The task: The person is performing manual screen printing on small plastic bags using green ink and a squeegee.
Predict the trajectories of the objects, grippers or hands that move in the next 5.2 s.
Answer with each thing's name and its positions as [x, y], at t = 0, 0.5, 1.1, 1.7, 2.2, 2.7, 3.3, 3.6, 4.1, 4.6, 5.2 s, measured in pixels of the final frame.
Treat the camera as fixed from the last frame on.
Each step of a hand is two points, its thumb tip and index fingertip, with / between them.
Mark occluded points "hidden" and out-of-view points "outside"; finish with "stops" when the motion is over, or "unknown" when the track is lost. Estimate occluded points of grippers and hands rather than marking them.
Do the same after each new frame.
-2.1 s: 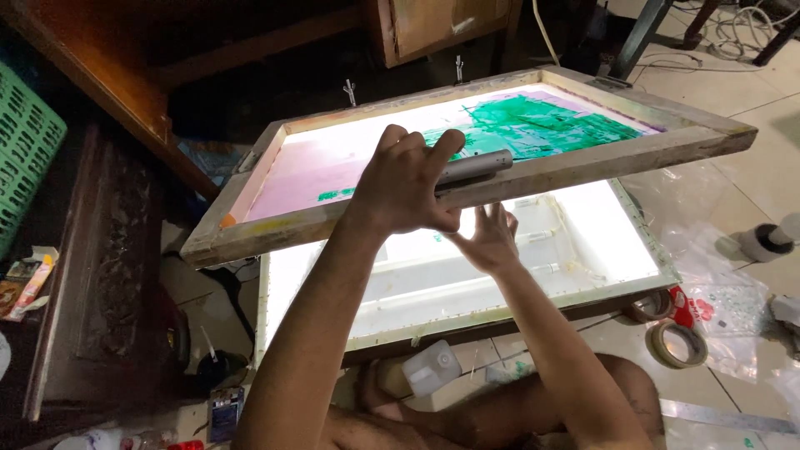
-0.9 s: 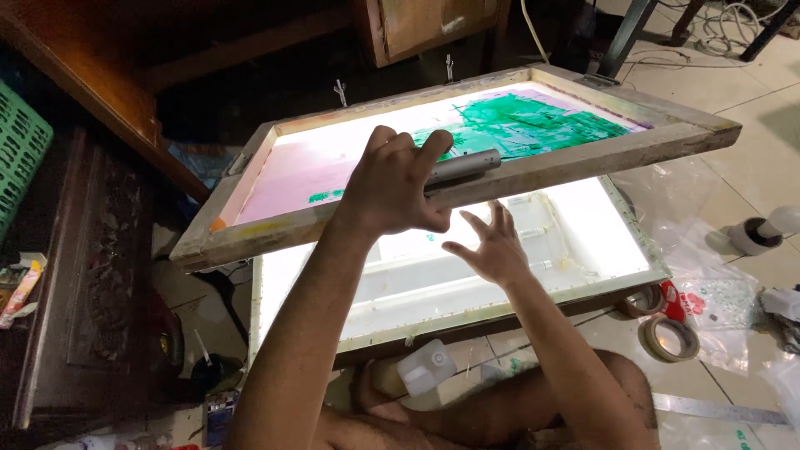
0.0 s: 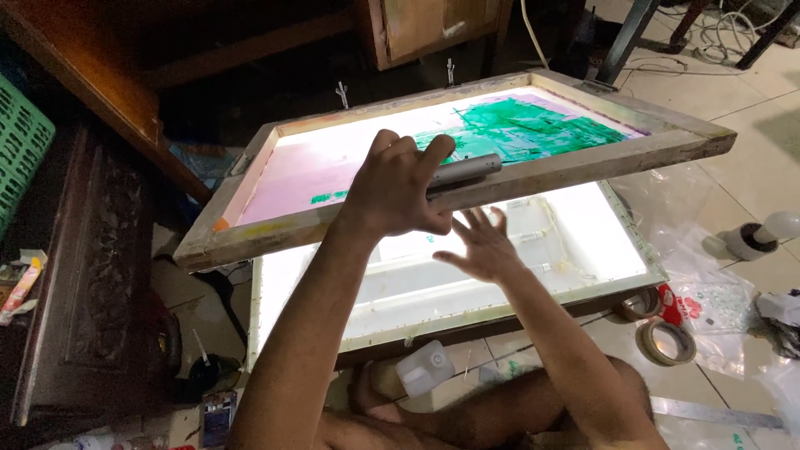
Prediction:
wooden screen printing frame: [438, 155] [438, 153] [441, 188] [438, 198] [429, 198] [430, 196] [429, 195] [430, 194] [424, 194] [420, 201] [429, 203]
metal-handled squeegee: [462, 170] [464, 173] [460, 245] [452, 270] [454, 266] [437, 192] [430, 195] [436, 175] [431, 193] [436, 238] [460, 256]
left hand: [443, 215]/[448, 158] [444, 218]/[450, 159] [444, 271]/[454, 239] [434, 302]/[428, 278] [421, 303]/[407, 300] stops
right hand: [434, 250]/[445, 214] [428, 256]/[440, 220] [517, 325]/[515, 316] [479, 302]/[461, 281] [452, 269]/[443, 263] [442, 197]/[438, 191] [443, 197]/[438, 198] [449, 179]/[436, 175] [439, 192]/[439, 197] [446, 234]/[444, 238] [472, 250]/[469, 250]

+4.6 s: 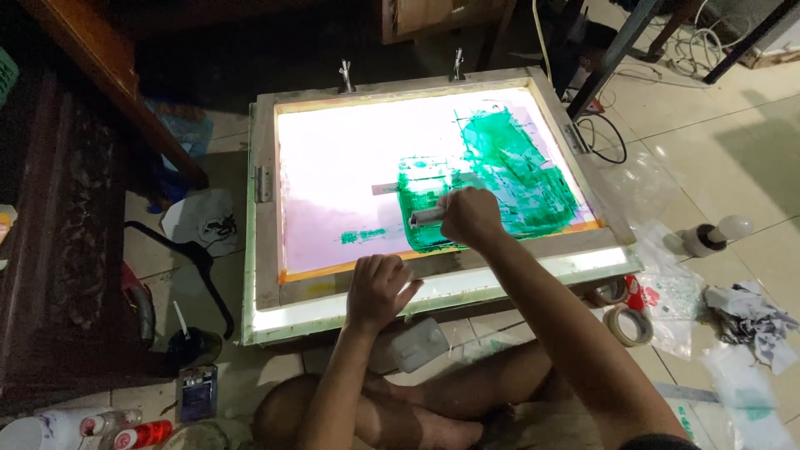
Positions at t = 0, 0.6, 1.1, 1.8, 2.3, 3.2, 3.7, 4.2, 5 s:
wooden screen printing frame: [425, 177] [433, 181] [438, 175] [438, 174] [445, 169] [470, 120] [471, 122] [472, 123] [465, 141]
metal-handled squeegee: [436, 216] [459, 234] [458, 219] [447, 247] [456, 239] [479, 134] [480, 135] [480, 137] [465, 148]
small clear plastic bag: hidden hidden hidden hidden hidden [452, 209] [454, 208] [467, 213] [516, 247]
left hand: [416, 276]/[408, 272] [415, 280]/[409, 271] [418, 280]/[410, 270] [427, 259]/[450, 243] [428, 260]/[458, 238] [439, 183]/[472, 115] [442, 183]/[473, 118] [441, 183]/[471, 119] [434, 190]/[456, 131]
right hand: [446, 213]/[443, 217] [472, 229]/[467, 229] [475, 219]/[471, 220] [497, 301]/[490, 300] [508, 295]/[496, 286] [474, 213]/[475, 214] [471, 206]/[480, 198] [492, 216]/[491, 203] [553, 285]/[548, 297]

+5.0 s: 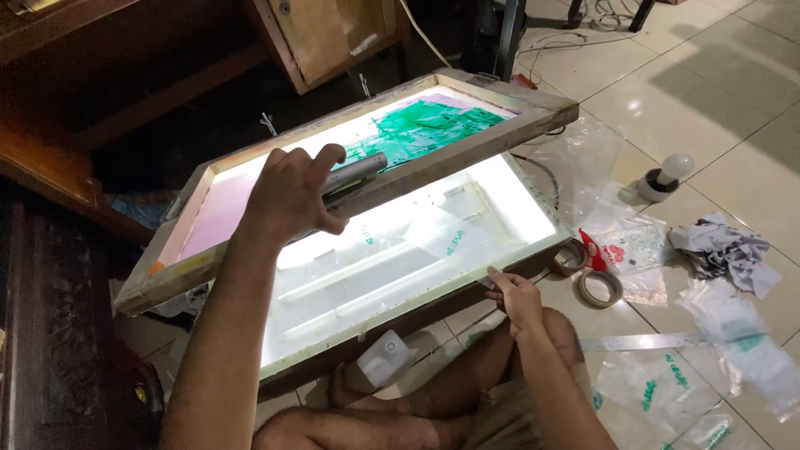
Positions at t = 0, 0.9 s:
small clear plastic bag: [452, 243] [477, 255]
left hand: [338, 217]/[338, 164] [345, 240]/[338, 177]
right hand: [492, 268]/[494, 280] [509, 276]/[511, 273]

